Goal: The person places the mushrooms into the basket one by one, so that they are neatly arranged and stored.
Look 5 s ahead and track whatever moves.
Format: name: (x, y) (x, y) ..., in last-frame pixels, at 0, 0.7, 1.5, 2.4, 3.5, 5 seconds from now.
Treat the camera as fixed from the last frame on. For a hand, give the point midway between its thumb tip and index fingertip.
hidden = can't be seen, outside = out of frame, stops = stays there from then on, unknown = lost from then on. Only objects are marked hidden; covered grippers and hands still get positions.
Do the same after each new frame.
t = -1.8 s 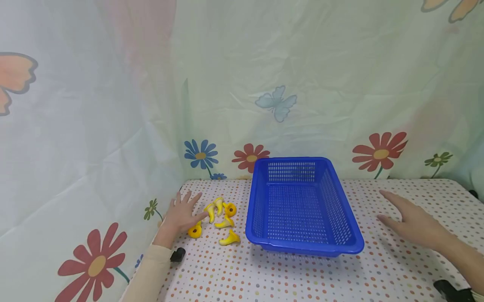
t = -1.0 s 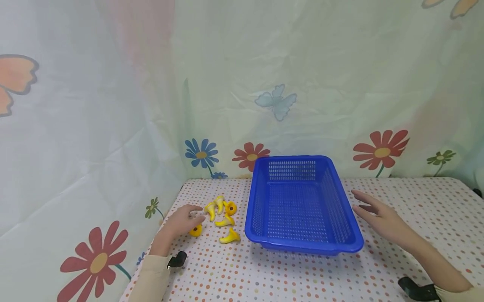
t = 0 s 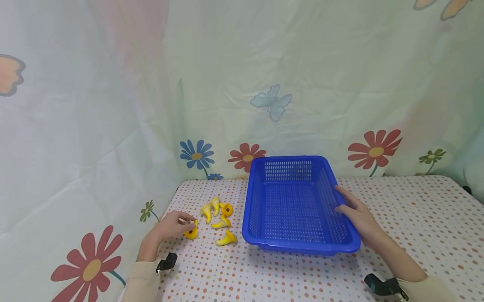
yellow toy mushroom: (191, 232) (191, 232) (207, 229) (211, 225) (223, 188) (302, 162)
left hand: (207, 225) (201, 226) (220, 228) (223, 220) (234, 188) (312, 161)

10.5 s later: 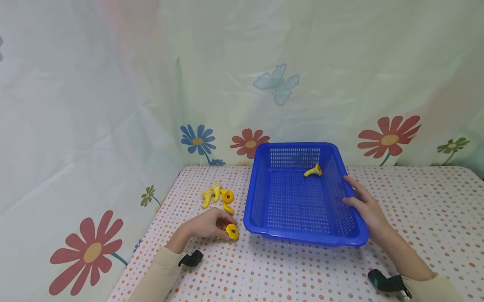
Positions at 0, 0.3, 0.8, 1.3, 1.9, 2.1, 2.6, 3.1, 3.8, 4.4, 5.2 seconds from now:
yellow toy mushroom: (231, 232) (229, 224) (229, 193) (257, 170) (295, 161) (302, 162) (311, 167) (315, 175) (317, 180) stops
left hand: (244, 232) (241, 225) (240, 194) (268, 169) (304, 160) (313, 161) (323, 167) (326, 175) (327, 179) stops

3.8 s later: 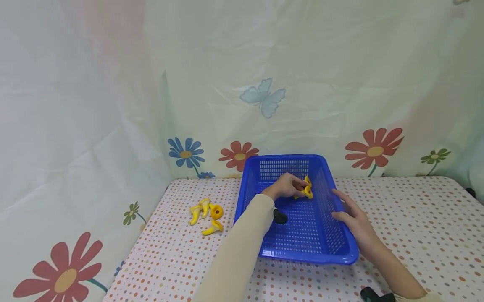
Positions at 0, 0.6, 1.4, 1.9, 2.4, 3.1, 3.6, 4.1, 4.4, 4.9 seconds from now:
left hand: (317, 191) (316, 192) (317, 192) (313, 187) (304, 175) (269, 180) (241, 210) (227, 221) (226, 223) (229, 228)

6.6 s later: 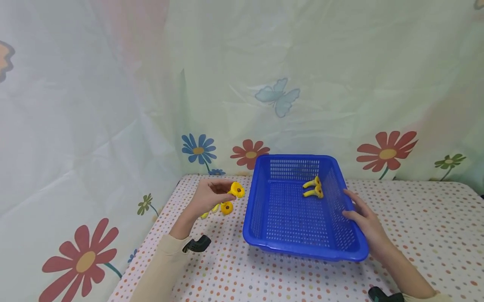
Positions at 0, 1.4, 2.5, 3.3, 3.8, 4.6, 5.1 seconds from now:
yellow toy mushroom: (236, 190) (322, 179) (318, 202) stops
left hand: (247, 189) (334, 178) (330, 201) stops

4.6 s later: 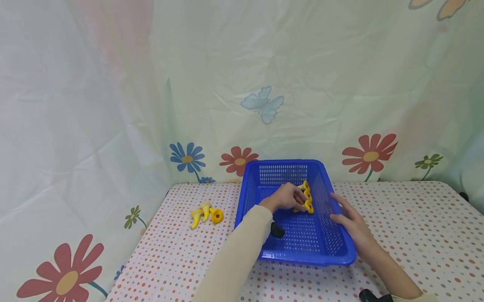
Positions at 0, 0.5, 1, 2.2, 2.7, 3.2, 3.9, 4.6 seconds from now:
left hand: (316, 207) (317, 206) (308, 193) (234, 192) (206, 206) (194, 209) (199, 213) (207, 215)

